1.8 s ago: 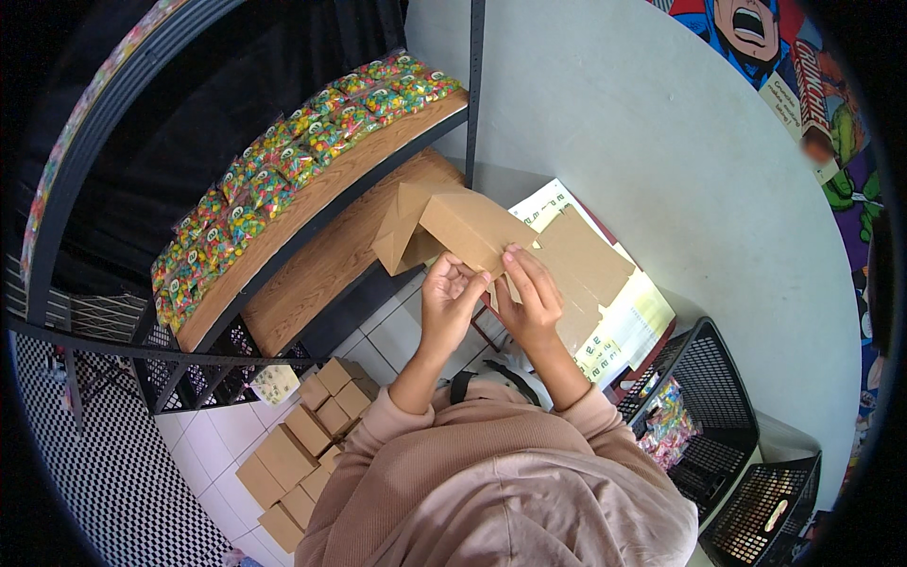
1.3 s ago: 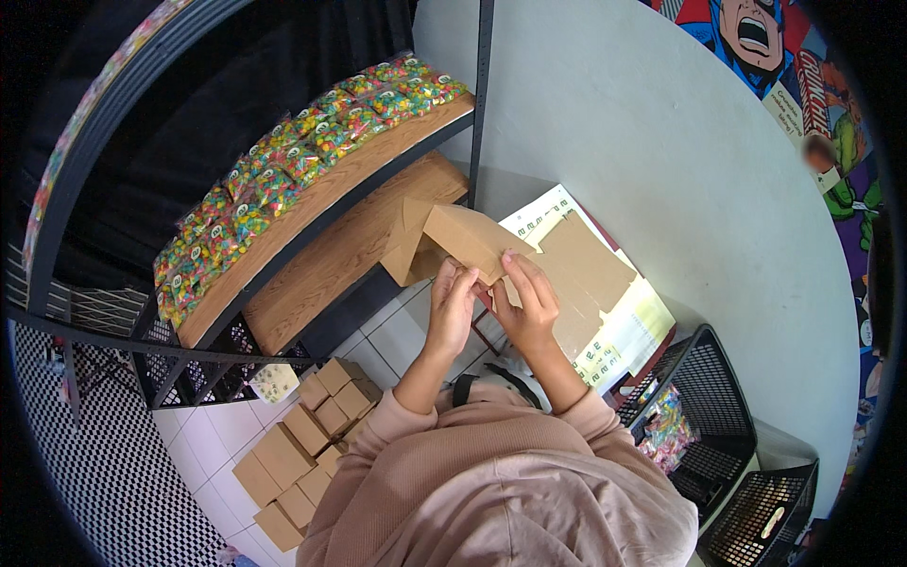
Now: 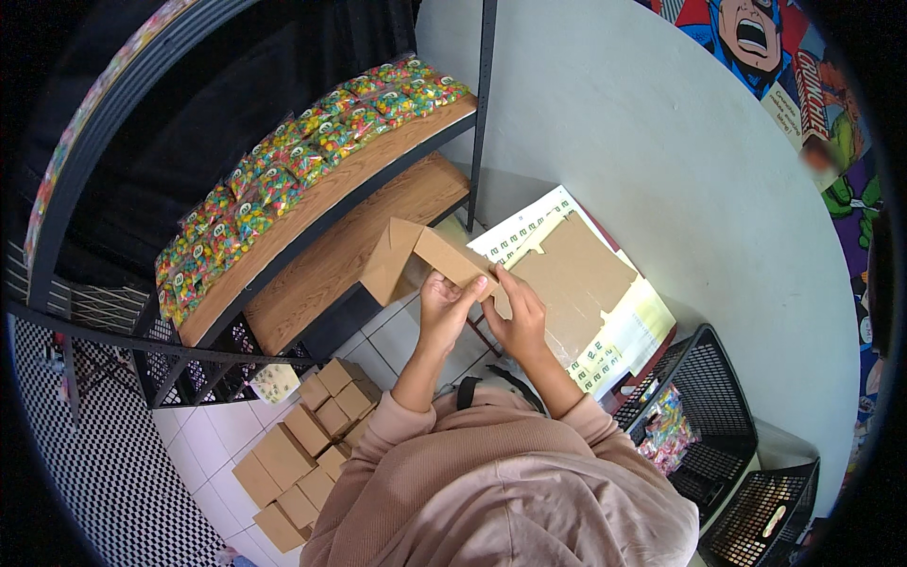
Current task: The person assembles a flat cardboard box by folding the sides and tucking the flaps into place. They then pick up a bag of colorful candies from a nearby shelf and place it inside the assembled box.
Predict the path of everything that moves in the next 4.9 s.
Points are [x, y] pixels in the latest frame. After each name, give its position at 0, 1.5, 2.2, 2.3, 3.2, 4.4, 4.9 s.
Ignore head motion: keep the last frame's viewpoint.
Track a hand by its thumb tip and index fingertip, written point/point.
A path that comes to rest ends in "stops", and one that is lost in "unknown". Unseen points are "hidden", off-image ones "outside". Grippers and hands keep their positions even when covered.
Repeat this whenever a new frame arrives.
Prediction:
brown cardboard box: [432, 261] [518, 301] [403, 308] [379, 315] hidden [335, 245] [329, 244]
bag of colorful candies: hidden hidden hidden hidden hidden [359, 203] [362, 251]
left hand: [482, 279]/[474, 256] [453, 315]/[463, 308] [353, 338]/[377, 328] [332, 347]/[357, 329] unknown
right hand: [489, 296]/[495, 270] [587, 314]/[596, 294] [417, 227]/[412, 209] [388, 228]/[381, 213] [433, 124]/[440, 116] [380, 194]/[367, 183] [376, 255]/[345, 242]

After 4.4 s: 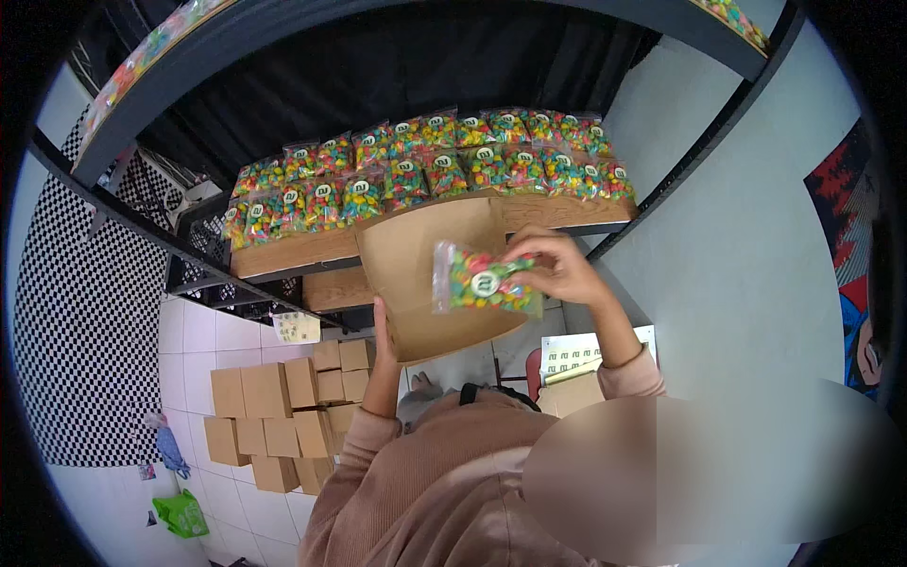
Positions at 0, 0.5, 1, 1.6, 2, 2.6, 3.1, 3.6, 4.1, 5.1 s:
brown cardboard box: [432, 278] [427, 275] [427, 291] [408, 302] [407, 309] [420, 268] [438, 263] [450, 265] [467, 266] [446, 259]
bag of colorful candies: [486, 281] [460, 319] [460, 319] [445, 325] [446, 331] [453, 292] [481, 288] [511, 284] [523, 278] [501, 287]
bag of colorful candies: [595, 139] [595, 139] [595, 139] [588, 130] [586, 130] [560, 166] [432, 318] [443, 321] [460, 315] [452, 300]
left hand: [371, 300]/[400, 284] [369, 303]/[402, 285] [364, 314]/[392, 293] [351, 340]/[376, 317] [352, 349]/[374, 325] [364, 309]/[387, 289] [376, 298]/[411, 275] [383, 298]/[428, 276] [394, 289]/[430, 271] [380, 290]/[403, 268]
right hand: [511, 284]/[506, 266] [471, 331]/[449, 299] [557, 213]/[556, 190] [573, 136]/[589, 142] [568, 141]/[572, 119] [581, 192]/[590, 175] [441, 313]/[434, 281] [445, 339]/[438, 291] [471, 340]/[453, 296] [610, 181]/[628, 169]

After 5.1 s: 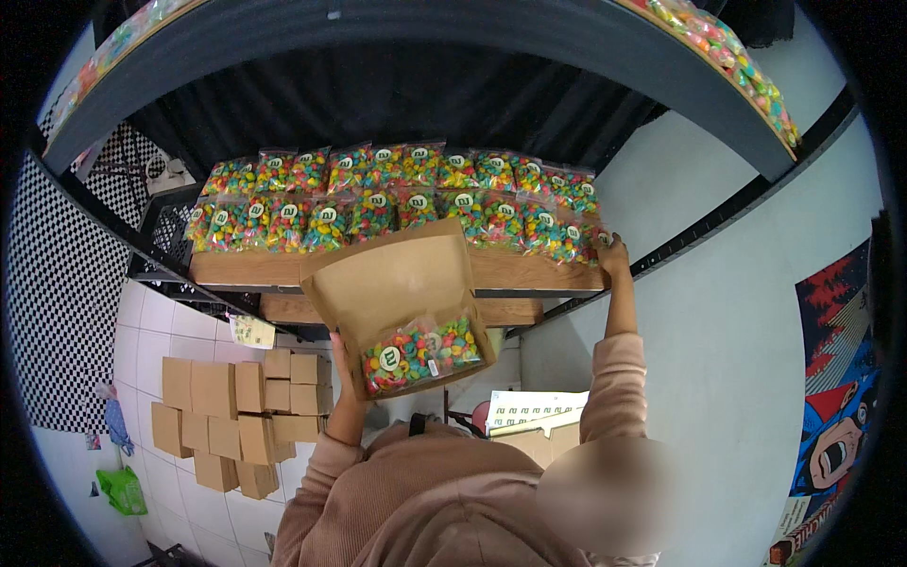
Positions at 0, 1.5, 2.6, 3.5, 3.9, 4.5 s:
brown cardboard box: [400, 308] [398, 304] [394, 311] [384, 306] [366, 312] [355, 335]
bag of colorful candies: [453, 344] [451, 336] [446, 329] [445, 329] [433, 329] [424, 341]
bag of colorful candies: [400, 359] [417, 344] [418, 347] [413, 347] [401, 349] [392, 367]
bag of colorful candies: [601, 244] [370, 362] [383, 356] [375, 359] [361, 366] [353, 389]
left hand: [328, 334]/[355, 310] [330, 345]/[373, 323] [365, 349]/[361, 322] [348, 345]/[368, 329] [332, 355]/[350, 338] [327, 379]/[342, 363]
right hand: [585, 239]/[605, 228] [372, 397]/[354, 359] [410, 379]/[415, 318] [566, 259]/[582, 248] [587, 205]/[598, 209] [590, 193]/[596, 200]

